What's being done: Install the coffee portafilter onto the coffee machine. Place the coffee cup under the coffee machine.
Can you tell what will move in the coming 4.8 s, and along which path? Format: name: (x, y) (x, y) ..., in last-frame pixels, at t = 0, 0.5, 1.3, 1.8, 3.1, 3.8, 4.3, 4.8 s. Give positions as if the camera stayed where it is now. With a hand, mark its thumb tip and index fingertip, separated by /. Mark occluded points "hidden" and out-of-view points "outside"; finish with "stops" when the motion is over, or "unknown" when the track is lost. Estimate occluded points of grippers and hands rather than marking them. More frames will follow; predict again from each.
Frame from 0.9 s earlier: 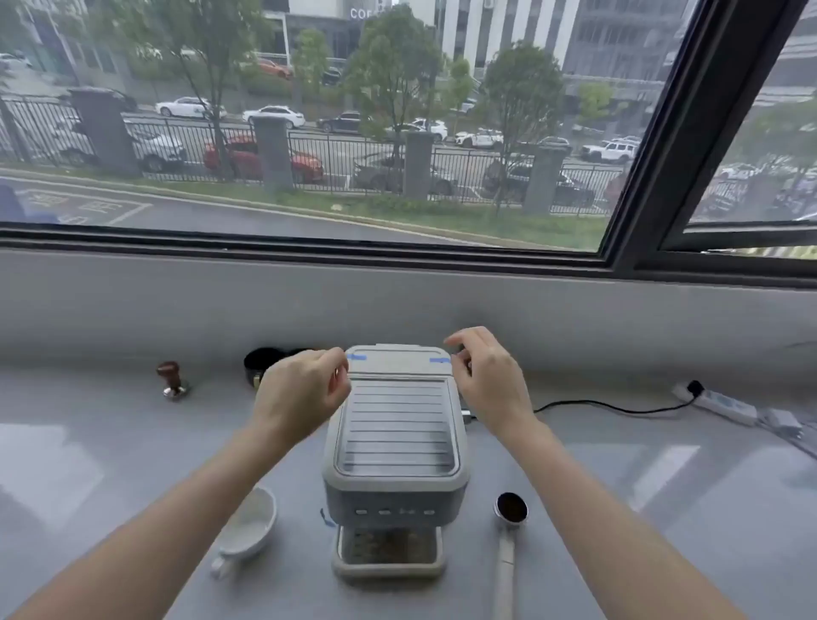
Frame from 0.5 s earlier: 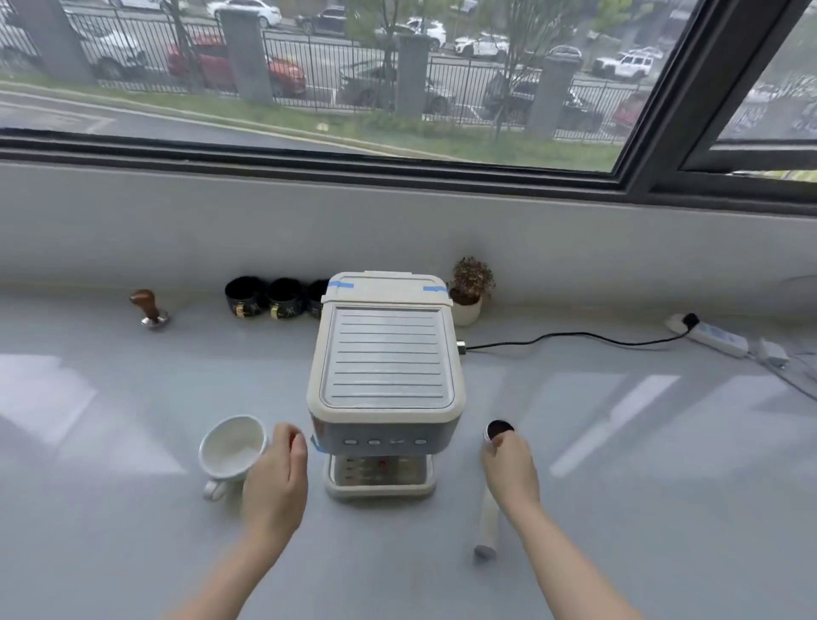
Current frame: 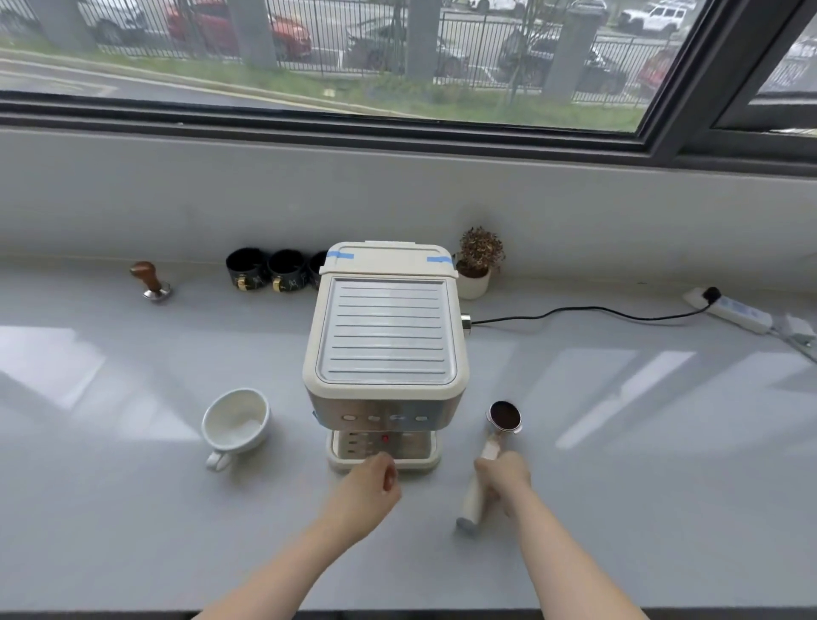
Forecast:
portafilter with cream handle: (489, 458) (458, 472) (337, 463) (330, 447) (362, 458) (386, 455) (379, 464) (379, 464)
left hand: (393, 479)/(390, 481) (428, 519)/(447, 488) (326, 503)/(320, 508) (333, 462)/(335, 463) (380, 481)/(379, 485) (404, 478)/(398, 493) (310, 451)/(316, 465) (222, 445)/(232, 460)
right hand: (479, 465)/(486, 470) (427, 485)/(434, 497) (419, 296)/(430, 274) (411, 305)/(420, 279) (420, 307)/(425, 280) (440, 307)/(434, 281) stops

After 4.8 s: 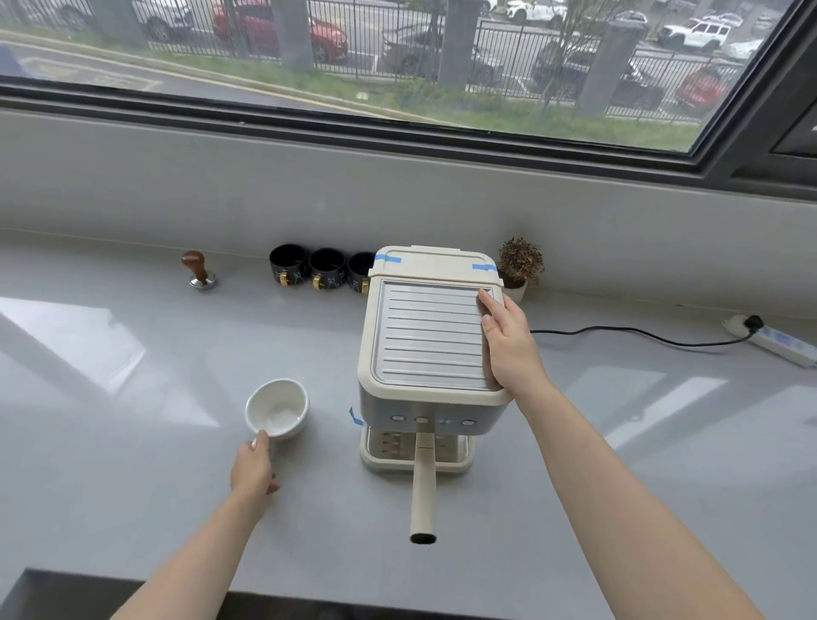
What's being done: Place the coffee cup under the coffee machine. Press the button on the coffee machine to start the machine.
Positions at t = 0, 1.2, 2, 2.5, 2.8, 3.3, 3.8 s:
white coffee cup: (277, 410) (409, 442) stops
left hand: (263, 433)/(270, 449) (392, 434)/(393, 461) (398, 426)/(362, 342) (391, 419)/(359, 330) (393, 421)/(358, 335) (394, 422)/(358, 340) (389, 428)/(359, 348)
right hand: (489, 313)/(480, 289) (491, 312)/(483, 289) (440, 425)/(493, 368) (434, 417)/(488, 369) (435, 419)/(488, 370) (433, 420)/(485, 373) (461, 433)/(494, 372)

